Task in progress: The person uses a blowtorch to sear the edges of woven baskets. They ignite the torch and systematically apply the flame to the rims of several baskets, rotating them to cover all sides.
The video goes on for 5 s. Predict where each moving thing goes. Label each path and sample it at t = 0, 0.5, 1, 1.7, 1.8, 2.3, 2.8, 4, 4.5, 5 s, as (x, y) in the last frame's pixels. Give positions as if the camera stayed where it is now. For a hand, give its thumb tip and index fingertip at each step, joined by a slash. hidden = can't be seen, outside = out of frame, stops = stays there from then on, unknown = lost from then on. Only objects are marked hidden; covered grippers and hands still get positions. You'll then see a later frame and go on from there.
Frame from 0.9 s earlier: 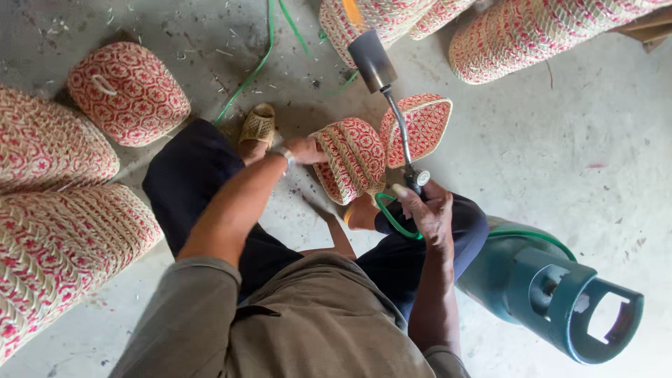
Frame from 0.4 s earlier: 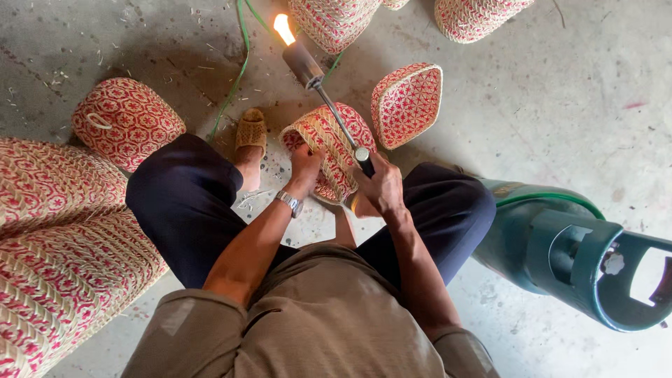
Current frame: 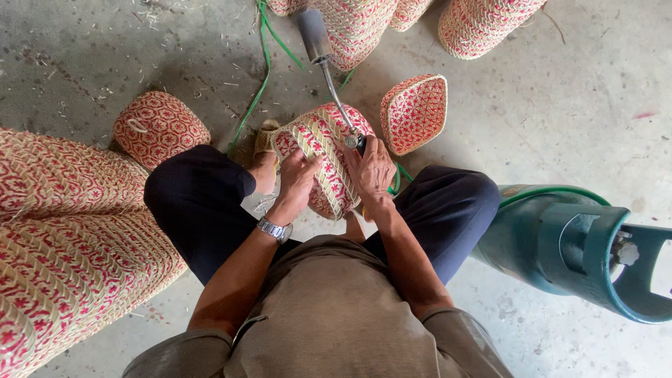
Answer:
gas blowtorch with green hose: (335, 94) (385, 73) (336, 132) (331, 103) (322, 101) (339, 102) (363, 102) (372, 98) (373, 102) (345, 127)
red-patterned woven basket with white loop: (320, 155) (288, 129) (214, 85) (190, 87) (191, 91) (186, 105) (185, 98) (177, 63) (160, 36) (161, 11)
left hand: (323, 156)/(315, 161) (286, 139)/(282, 137) (160, 72)/(164, 61) (74, 47)/(108, 89) (77, 48)/(108, 89) (82, 53)/(94, 86) (55, 59)/(79, 70) (65, 79)/(100, 47) (76, 84)/(112, 48) (120, 74)/(147, 43)
right hand: (343, 149)/(365, 143) (375, 133)/(392, 141) (382, 178)/(397, 173) (377, 161)/(393, 153) (377, 159)/(394, 151) (386, 159)/(404, 152) (413, 158)/(429, 159) (421, 155)/(428, 157) (420, 162)/(425, 164) (393, 177)/(406, 175)

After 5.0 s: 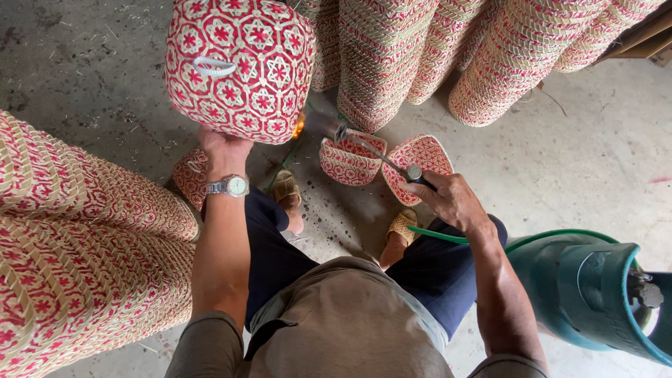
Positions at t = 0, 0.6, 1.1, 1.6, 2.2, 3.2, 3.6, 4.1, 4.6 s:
gas blowtorch with green hose: (370, 149) (393, 126) (394, 119) (374, 136) (385, 116) (351, 132) (367, 142) (361, 143) (492, 120)
red-patterned woven basket with white loop: (242, 68) (247, 74) (242, 104) (247, 99) (257, 104) (270, 100) (258, 90) (260, 95) (225, 95)
left hand: (205, 109)/(228, 89) (186, 105)/(212, 83) (155, 95)/(179, 81) (169, 88)/(193, 84) (197, 93)/(216, 100) (245, 108)/(252, 98) (223, 105)/(231, 96) (207, 115)/(218, 102) (191, 161)/(193, 138)
right hand: (410, 190)/(421, 191) (427, 175)/(435, 186) (433, 161)/(442, 179) (421, 171)/(431, 184) (422, 156)/(430, 166) (393, 163)/(400, 158) (398, 177)/(411, 176) (407, 172)/(414, 176) (501, 184)/(495, 200)

